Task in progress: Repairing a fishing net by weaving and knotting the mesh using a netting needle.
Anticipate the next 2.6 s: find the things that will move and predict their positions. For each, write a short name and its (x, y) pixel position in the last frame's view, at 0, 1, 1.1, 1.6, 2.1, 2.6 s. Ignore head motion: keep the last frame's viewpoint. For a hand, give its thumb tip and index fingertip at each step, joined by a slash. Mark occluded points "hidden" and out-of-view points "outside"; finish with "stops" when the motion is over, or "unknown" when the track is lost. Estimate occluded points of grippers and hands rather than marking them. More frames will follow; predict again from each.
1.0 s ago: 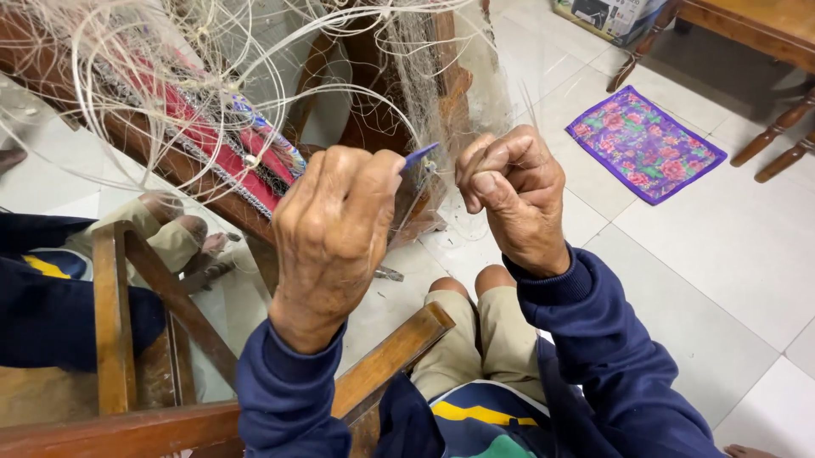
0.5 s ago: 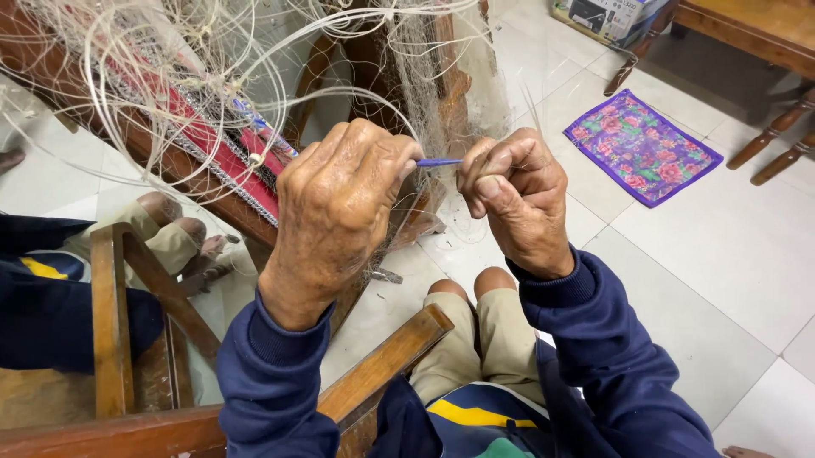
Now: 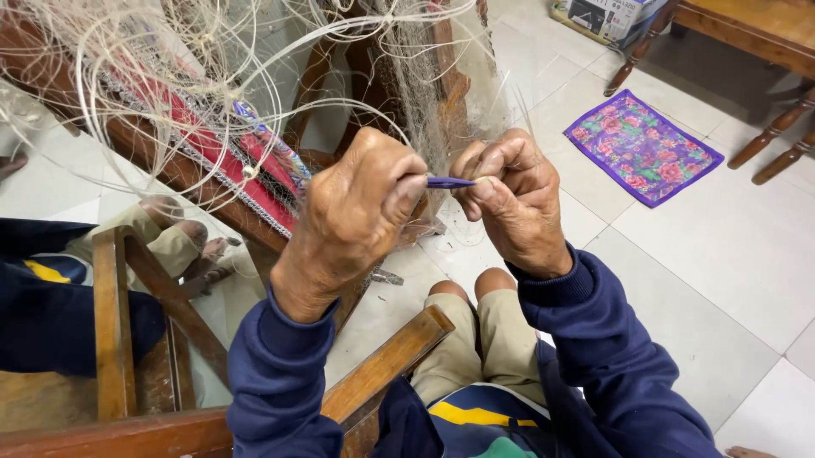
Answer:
blue netting needle: (441, 182) (559, 377) (417, 369) (436, 333) (407, 299) (289, 437)
left hand: (421, 182)/(418, 166) (535, 368)/(543, 342) (424, 368)/(429, 333) (430, 338)/(428, 320) (413, 315)/(419, 290) (341, 398)/(356, 367)
right hand: (480, 183)/(488, 180) (453, 167)/(462, 165) (454, 158)/(461, 159) (453, 153)/(462, 158) (445, 156)/(455, 160) (440, 156)/(447, 160)

